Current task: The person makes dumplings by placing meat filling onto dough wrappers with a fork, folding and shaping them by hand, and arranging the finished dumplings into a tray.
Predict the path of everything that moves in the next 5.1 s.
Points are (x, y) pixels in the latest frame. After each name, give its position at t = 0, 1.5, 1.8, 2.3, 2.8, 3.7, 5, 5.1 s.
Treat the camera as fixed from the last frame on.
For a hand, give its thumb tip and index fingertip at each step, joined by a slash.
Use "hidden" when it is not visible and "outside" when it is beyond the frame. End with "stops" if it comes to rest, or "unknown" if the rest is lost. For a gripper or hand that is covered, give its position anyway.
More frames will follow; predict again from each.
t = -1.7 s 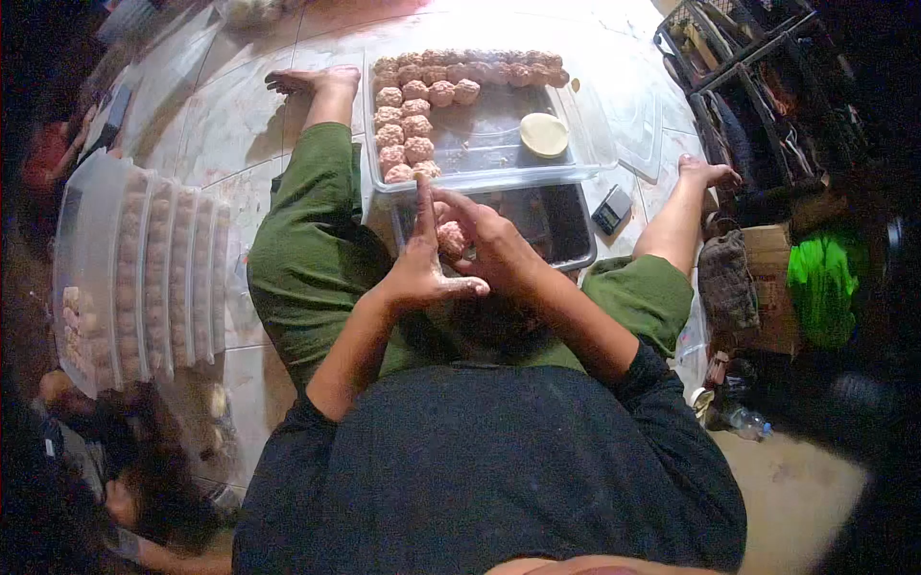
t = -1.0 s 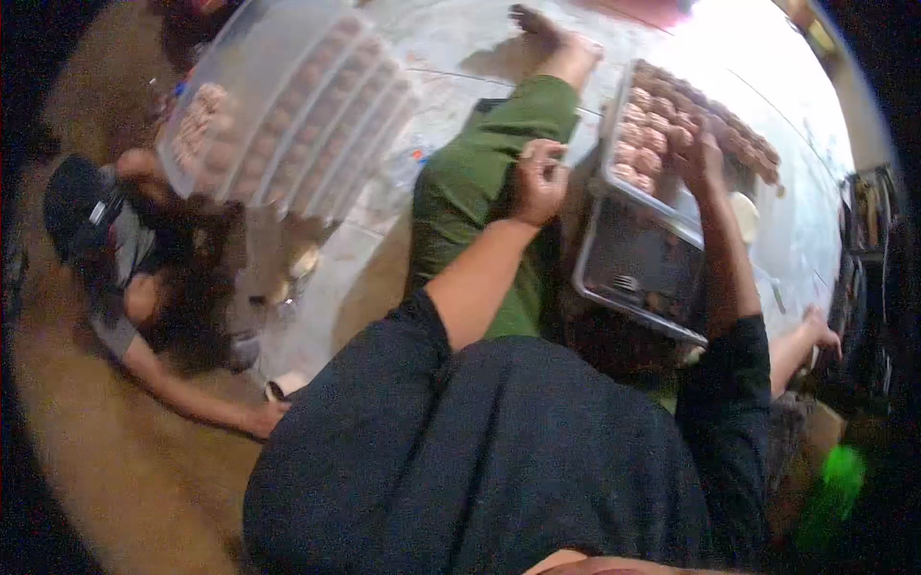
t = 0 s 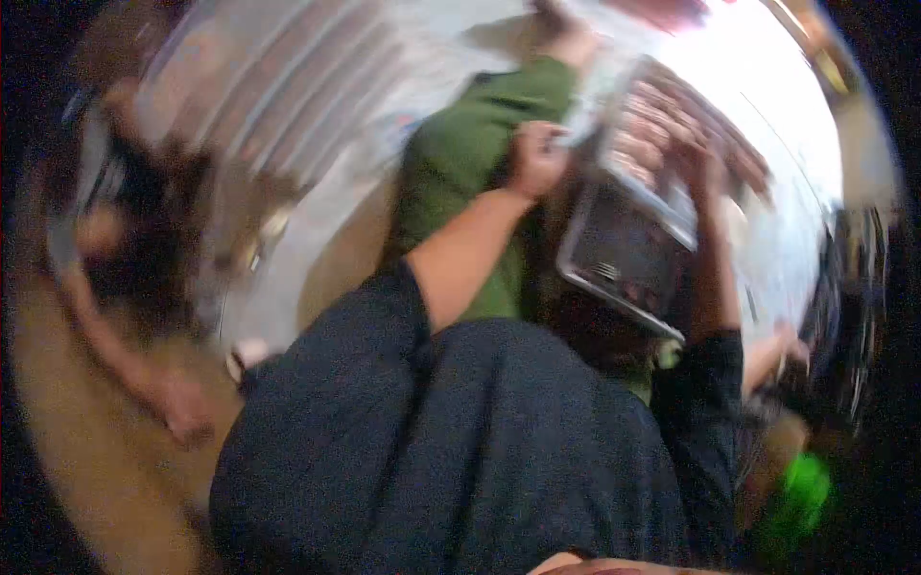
left hand: (563, 147)/(561, 137) (573, 152)/(568, 144) (579, 175)/(580, 168) (576, 131)/(572, 129) (591, 130)/(577, 127) (616, 212)/(626, 203) (628, 257)/(650, 232) (608, 241)/(635, 230)
right hand: (708, 139)/(692, 133) (706, 306)/(714, 297) (706, 306)/(715, 293) (704, 314)/(711, 303) (699, 303)/(705, 291) (769, 292)/(778, 290) (651, 250)/(660, 234) (647, 247)/(653, 234)

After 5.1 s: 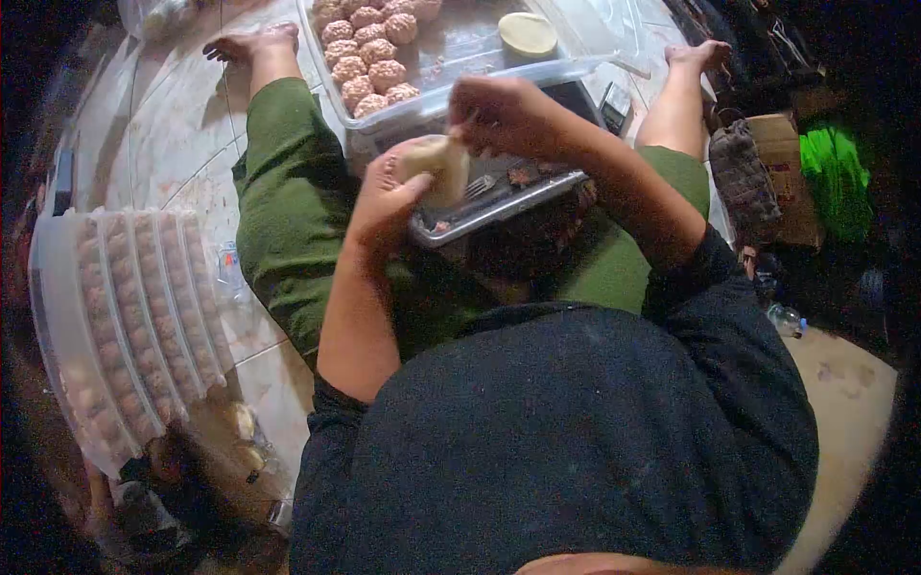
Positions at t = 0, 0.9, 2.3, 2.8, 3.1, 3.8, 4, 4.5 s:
metal fork: (486, 183) hidden (467, 195) (476, 130) (457, 159) (464, 157) stops
round dough wrapper / dumpling: (436, 170) (395, 161) (380, 155) (418, 157) (429, 168) (376, 171) (368, 169) (364, 182)
left hand: (427, 180)/(440, 143) (382, 152)/(404, 128) (377, 150)/(386, 133) (383, 143)/(417, 128) (389, 151)/(430, 134) (325, 173)/(365, 141) (316, 177)/(354, 142) (309, 190)/(345, 154)
right hand: (465, 143)/(457, 127) (538, 129)/(542, 128) (468, 196)/(460, 191) (479, 144)/(471, 131) (470, 167)/(460, 155) (479, 95)/(480, 95) (467, 122)/(462, 114) (490, 164)/(480, 158)

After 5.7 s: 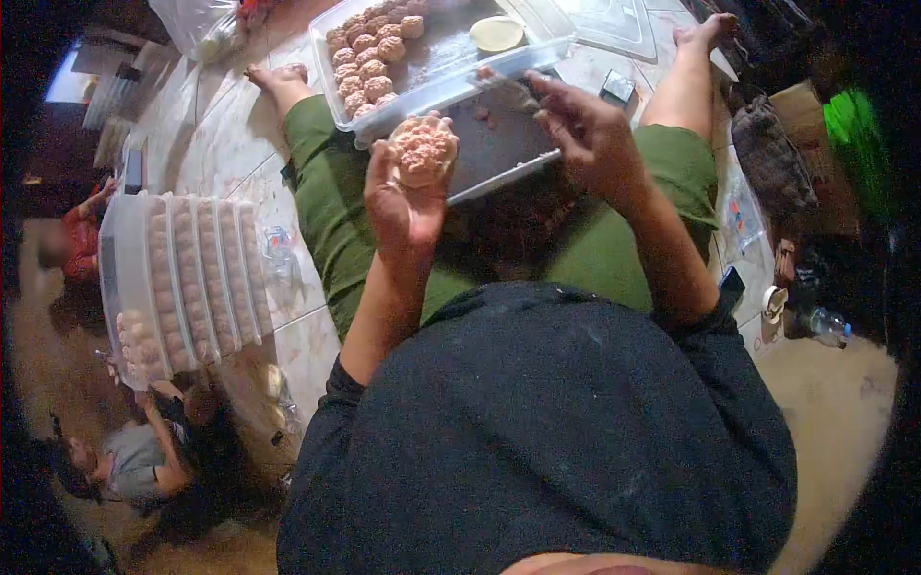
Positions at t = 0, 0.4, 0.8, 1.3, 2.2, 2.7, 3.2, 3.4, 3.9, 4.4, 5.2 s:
metal fork: (515, 89) (574, 156) (479, 155) (477, 154) (475, 152) (487, 130) (471, 144) (473, 138) (476, 123) (486, 100) (486, 57)
round dough wrapper / dumpling: (422, 151) (412, 150) (441, 156) (440, 157) (429, 151) (439, 153) (452, 159) (448, 158) (448, 159) (439, 158) (458, 117)
left hand: (367, 142)/(414, 117) (358, 147)/(407, 120) (385, 143)/(439, 121) (384, 142)/(430, 124) (366, 146)/(430, 119) (420, 140)/(439, 121) (368, 146)/(456, 123) (391, 142)/(449, 124) (407, 140)/(445, 129) (349, 145)/(447, 122) (454, 173)/(412, 84)
right hand: (543, 118)/(527, 98) (602, 171)/(590, 155) (529, 162)/(509, 148) (504, 128)/(485, 117) (514, 160)/(502, 149) (533, 137)/(518, 126) (513, 151)/(503, 141) (512, 149)/(503, 139) (521, 139)/(505, 122) (528, 124)/(515, 103) (478, 100)/(458, 112)

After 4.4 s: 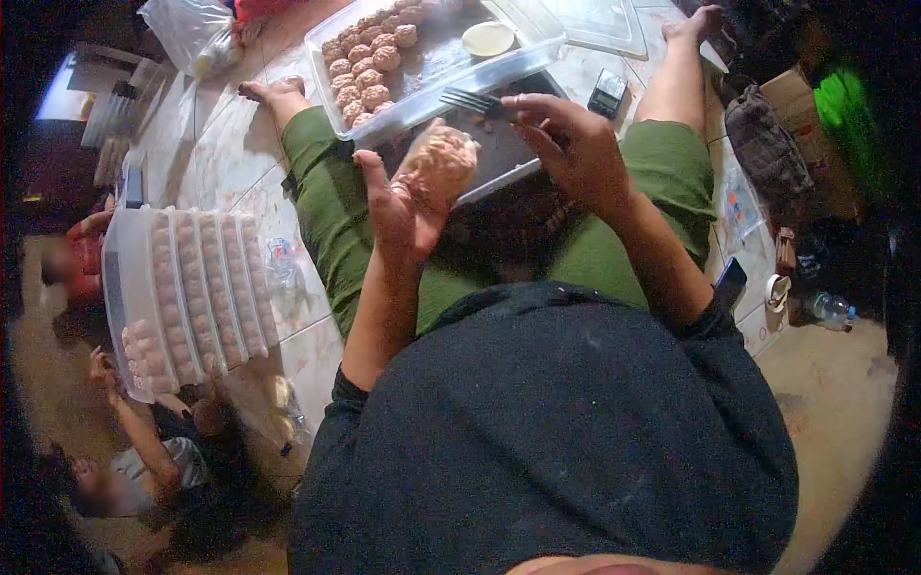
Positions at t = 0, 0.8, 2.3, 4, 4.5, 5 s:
metal fork: (482, 103) (480, 61) hidden (452, 116) (443, 157) (451, 138)
round dough wrapper / dumpling: (439, 162) (455, 121) (417, 127) (377, 154) (394, 155) (425, 165)
left hand: (350, 153)/(445, 127) (454, 175)/(409, 91) (476, 148)/(356, 107) (428, 147)/(400, 131) (403, 141)/(403, 150) (455, 171)/(430, 150)
right hand: (524, 125)/(510, 105) (474, 103)/(455, 116) (448, 157)/(433, 150) (483, 116)/(479, 99) (476, 158)/(468, 141) (476, 138)/(466, 133)

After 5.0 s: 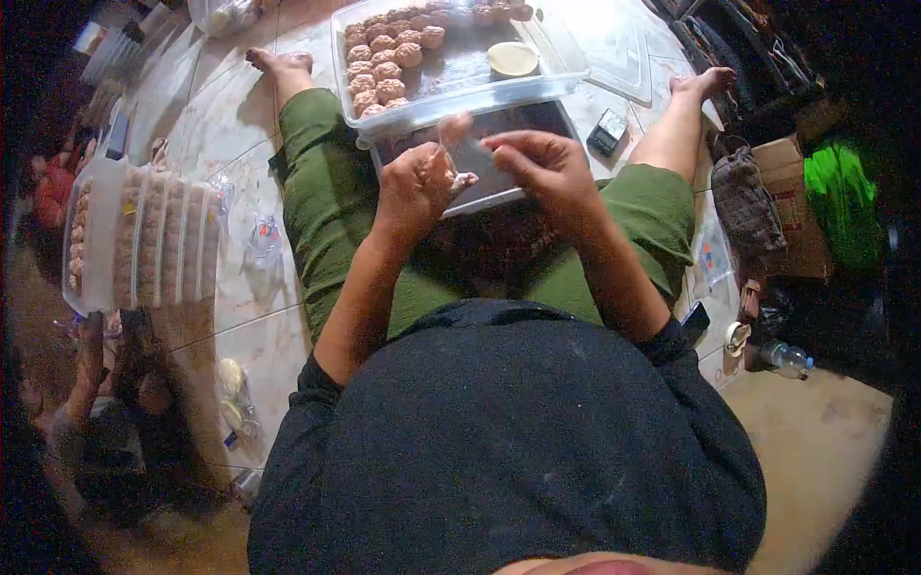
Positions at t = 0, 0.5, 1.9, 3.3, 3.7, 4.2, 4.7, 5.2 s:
metal fork: (475, 147) (567, 181) (459, 179) (452, 163) (477, 148) (440, 181) (454, 164) (562, 172)
round dough wrapper / dumpling: (436, 168) (428, 167) (428, 173) (418, 175) (415, 169) (418, 180) (431, 182) (416, 182)
left hand: (464, 179)/(445, 154) (462, 172)/(420, 105) (460, 178)/(446, 156) (455, 184)/(434, 164) (460, 185)/(370, 111) (454, 188)/(438, 172) (459, 182)/(436, 176) (443, 181)/(422, 127)
right hand: (499, 152)/(489, 146) (597, 197)/(584, 189) (498, 205)/(481, 186) (507, 194)/(480, 171) (522, 192)/(508, 164) (494, 204)/(466, 184) (502, 186)/(483, 165) (597, 192)/(578, 174)

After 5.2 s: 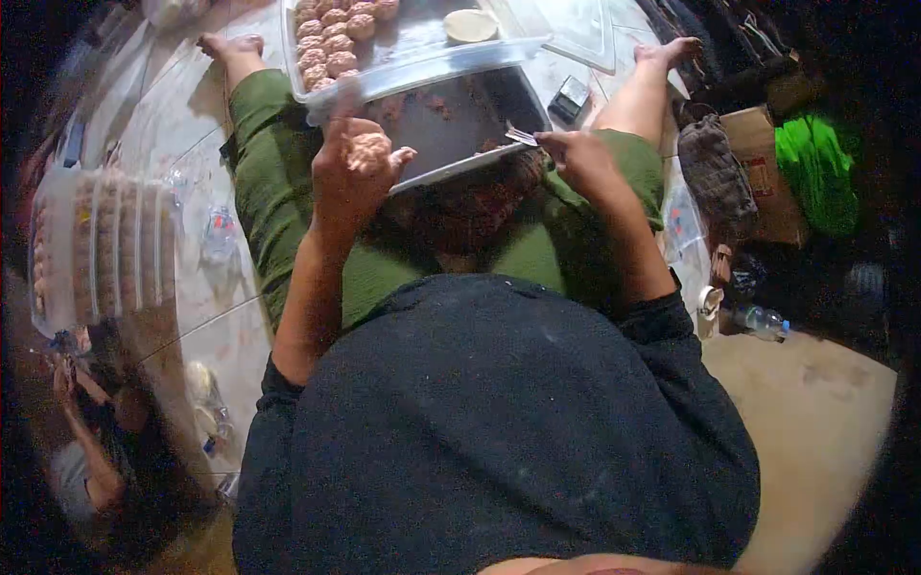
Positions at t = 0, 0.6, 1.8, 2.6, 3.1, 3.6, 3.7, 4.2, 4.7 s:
metal fork: (524, 138) (436, 152) (420, 163) (455, 124) (412, 165) (416, 145) (439, 112) hidden hidden
round dough wrapper / dumpling: (368, 152) (396, 158) (390, 157) (367, 150) (379, 162) (372, 157) (370, 149) (377, 131) (430, 1)
left hand: (397, 150)/(373, 93) (443, 171)/(426, 145) (429, 165)/(413, 150) (421, 160)/(377, 111) (414, 165)/(401, 149) (410, 150)/(388, 133) (418, 148)/(389, 121) (409, 170)/(340, 94) (355, 143)/(357, 129)
right hand: (561, 157)/(541, 139) (495, 156)/(475, 132) (465, 181)/(439, 160) (491, 146)/(476, 131) (457, 179)/(434, 158) (463, 154)/(443, 139) (482, 131)/(468, 110) (393, 155)/(368, 92) (427, 12)/outside

